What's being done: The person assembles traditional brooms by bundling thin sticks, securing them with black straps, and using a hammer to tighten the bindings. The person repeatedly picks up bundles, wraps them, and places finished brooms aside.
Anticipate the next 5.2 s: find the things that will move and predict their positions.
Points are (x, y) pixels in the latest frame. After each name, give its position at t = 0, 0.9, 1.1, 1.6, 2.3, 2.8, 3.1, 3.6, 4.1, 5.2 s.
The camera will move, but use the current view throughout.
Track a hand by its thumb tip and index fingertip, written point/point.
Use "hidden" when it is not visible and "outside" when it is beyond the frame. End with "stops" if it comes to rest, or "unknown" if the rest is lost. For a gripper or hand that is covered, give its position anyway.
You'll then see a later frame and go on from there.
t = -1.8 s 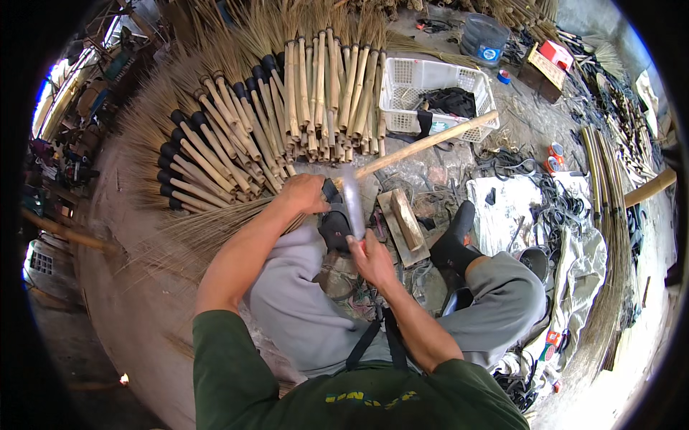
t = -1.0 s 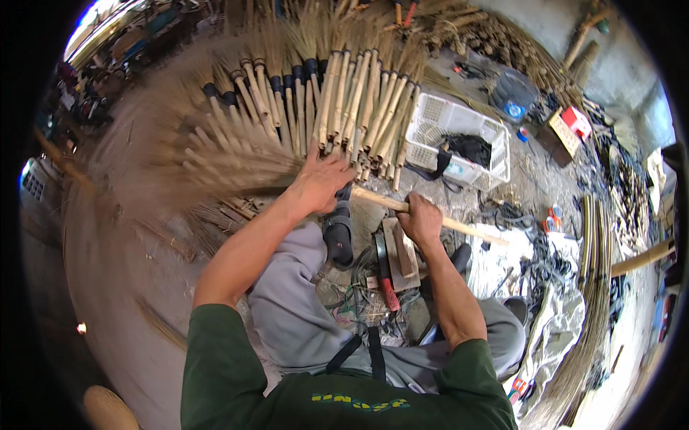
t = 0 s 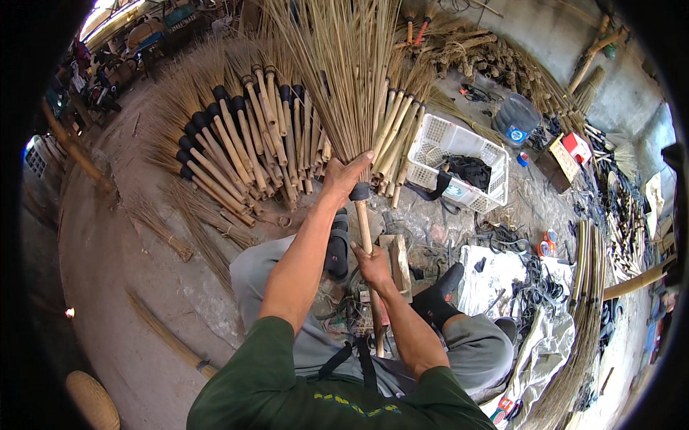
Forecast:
stick broom with bamboo handle: (358, 190) (349, 214) (350, 216) (353, 213) (354, 220) (349, 225) (349, 226) (377, 234) (372, 245) (396, 236)
left hand: (368, 157)/(358, 158) (354, 177)/(352, 178) (354, 180)/(350, 181) (357, 181)/(347, 182) (362, 188)/(351, 186) (352, 192)/(348, 193) (358, 198)/(349, 197) (369, 196)/(369, 188) (381, 205)/(378, 203) (393, 218)/(397, 218)
right hand: (352, 245)/(358, 259) (348, 267)/(356, 277) (354, 267)/(360, 272) (359, 270)/(369, 272) (359, 276)/(370, 276) (351, 277)/(358, 283) (355, 279)/(366, 282) (363, 238)/(366, 235) (357, 254)/(363, 257) (384, 261)/(394, 276)

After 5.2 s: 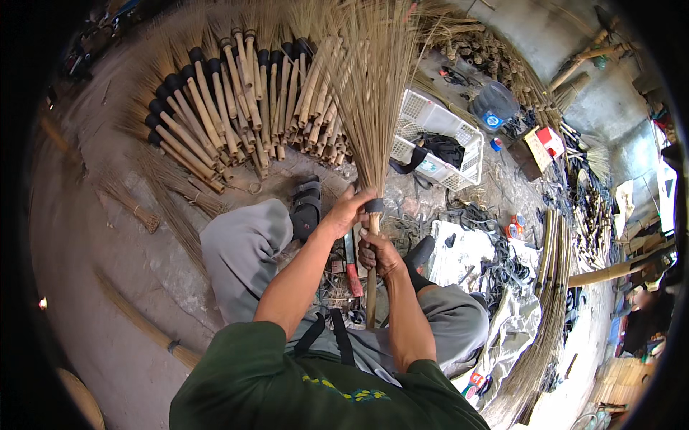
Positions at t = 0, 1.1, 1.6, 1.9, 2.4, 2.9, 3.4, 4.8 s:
stick broom with bamboo handle: (374, 204) (364, 200) (364, 202) (368, 205) (368, 192) (381, 175) (386, 173) (400, 194)
left hand: (373, 185)/(375, 187) (372, 168)/(362, 165) (379, 175)/(372, 177) (376, 175)/(375, 176) (380, 152)/(380, 156) (398, 148)/(388, 140) (408, 140)/(407, 142) (419, 190)/(419, 185)
right hand: (361, 229)/(370, 245) (352, 221)/(357, 225) (354, 217)/(356, 225) (355, 228)/(362, 236) (356, 212)/(360, 222) (367, 196)/(375, 211) (365, 196)/(373, 209) (469, 156)/(465, 144)

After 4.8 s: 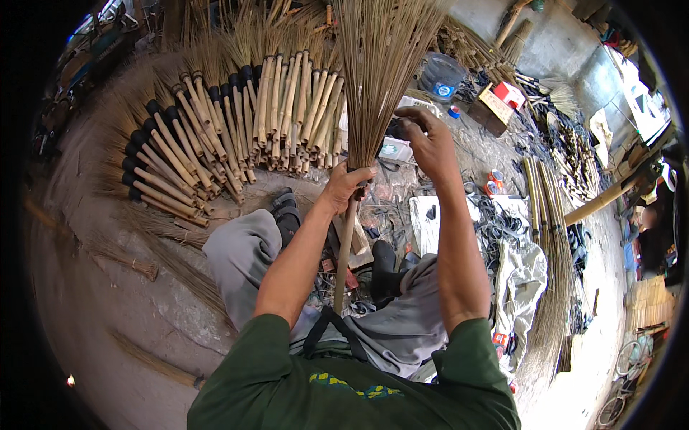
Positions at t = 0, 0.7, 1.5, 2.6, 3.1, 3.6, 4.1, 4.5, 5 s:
stick broom with bamboo handle: (358, 177) (365, 172) (357, 176) (333, 169) (321, 174) (318, 176) (333, 167) (335, 162) (402, 193)
left hand: (374, 169)/(374, 165) (384, 171)/(376, 171) (378, 174)/(366, 173) (336, 147)/(347, 153) (329, 128)/(329, 131) (314, 133)/(315, 130) (332, 124)/(338, 133) (350, 146)/(349, 149) (420, 191)/(415, 185)
right hand: (405, 122)/(400, 113) (383, 123)/(382, 123) (368, 126)/(369, 127) (360, 158)/(364, 156) (304, 186)/(310, 183) (303, 190)/(308, 187) (317, 174)/(327, 160) (474, 225)/(482, 206) (495, 284)/(494, 275)

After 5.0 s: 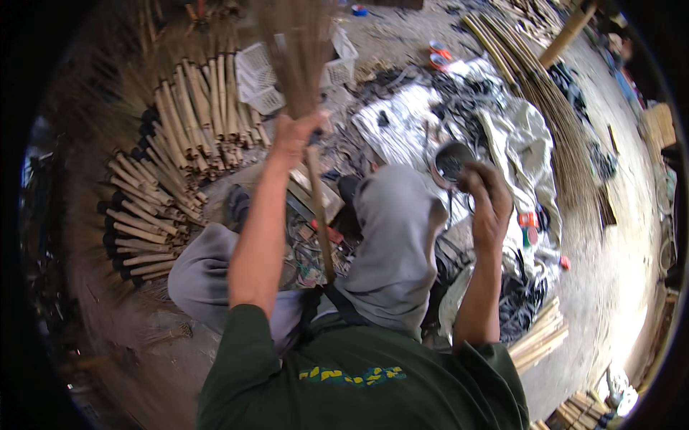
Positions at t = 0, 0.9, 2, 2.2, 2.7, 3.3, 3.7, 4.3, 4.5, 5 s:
stick broom with bamboo handle: (308, 131) (314, 120) (221, 120) (225, 109) (239, 77) (348, 122) (330, 150) (328, 152) (322, 146) (318, 160)
black rubber strap: hidden hidden hidden hidden hidden (549, 237) (575, 237) (483, 238) stops
black rubber strap: hidden hidden hidden hidden hidden hidden hidden hidden (509, 297) (558, 277)
left hand: (324, 117)/(319, 113) (334, 109)/(327, 107) (221, 92)/(227, 85) unknown
right hand: (472, 179)/(467, 167) (321, 64)/(343, 58) (524, 273)/(520, 270) (493, 301)/(495, 297) (506, 293)/(509, 292) (553, 231)/(545, 226) (607, 200)/(598, 198) (503, 305)/(508, 296) (503, 303)/(509, 295) (557, 279)/(556, 279)

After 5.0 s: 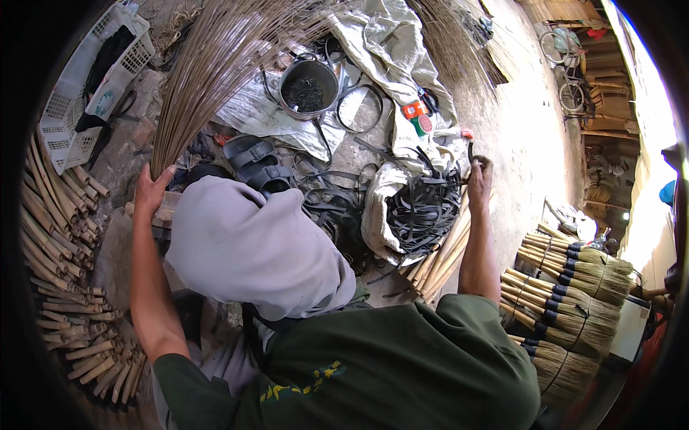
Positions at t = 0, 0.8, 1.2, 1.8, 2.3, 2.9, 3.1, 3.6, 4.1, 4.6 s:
stick broom with bamboo handle: (157, 174) (162, 165) (173, 157) (167, 164) (169, 164) (172, 163) (174, 162) (173, 166) (173, 159) (172, 157)
black rubber strap: (473, 161) (462, 148) (203, 123) (158, 124) (198, 116) (178, 155) (181, 155) (195, 151) (185, 151) (165, 146)
left hand: (172, 167)/(161, 166) (175, 164)/(162, 155) (186, 159)/(173, 153) (187, 160)/(173, 159) (174, 157)/(180, 157) (167, 153)/(182, 158) (169, 153)/(182, 156) (165, 151)/(181, 155) (174, 152)/(174, 153) (175, 154)/(165, 151)
right hand: (473, 164)/(471, 163) (462, 141)/(458, 135) (208, 122)/(210, 122) (165, 121)/(166, 111) (194, 122)/(198, 128) (177, 155)/(183, 164) (187, 158)/(194, 163) (196, 150)/(193, 145) (178, 150)/(171, 138) (149, 147)/(163, 137)

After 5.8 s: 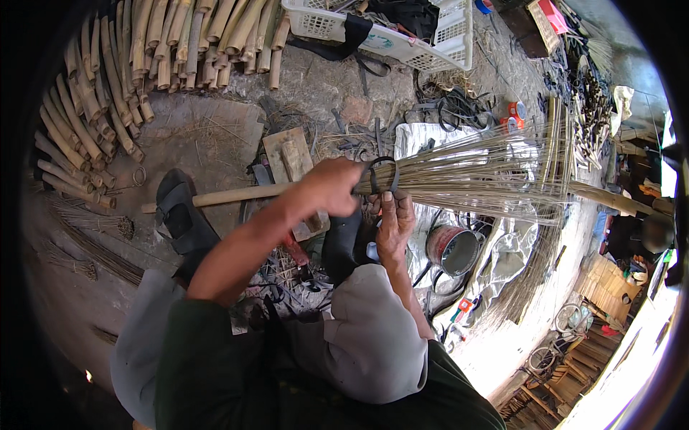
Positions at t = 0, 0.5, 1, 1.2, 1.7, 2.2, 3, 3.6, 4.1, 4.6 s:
stick broom with bamboo handle: (371, 180) (374, 180) (378, 179) (377, 181) (376, 178) (371, 184) (370, 178) (352, 179) stops
black rubber strap: (388, 170) (389, 171) (389, 175) (379, 181) (387, 178) (374, 183) (376, 180) (363, 178) (362, 186) (366, 189)
left hand: (358, 191)/(364, 163) (360, 197)/(350, 185) (359, 190)/(355, 174) (359, 197)/(355, 180) (362, 204)/(360, 193) (358, 197)/(361, 177) (358, 181)/(354, 165) (363, 190)/(355, 176) (358, 199)/(344, 166) (368, 201)/(350, 174)
right hand: (388, 193)/(383, 192) (385, 199)/(381, 199) (391, 185)/(385, 186) (384, 205)/(378, 203) (387, 193)/(379, 191) (382, 205)/(376, 204) (382, 198)/(374, 197) (381, 203)/(371, 201) (364, 218)/(362, 219) (369, 220)/(368, 224)

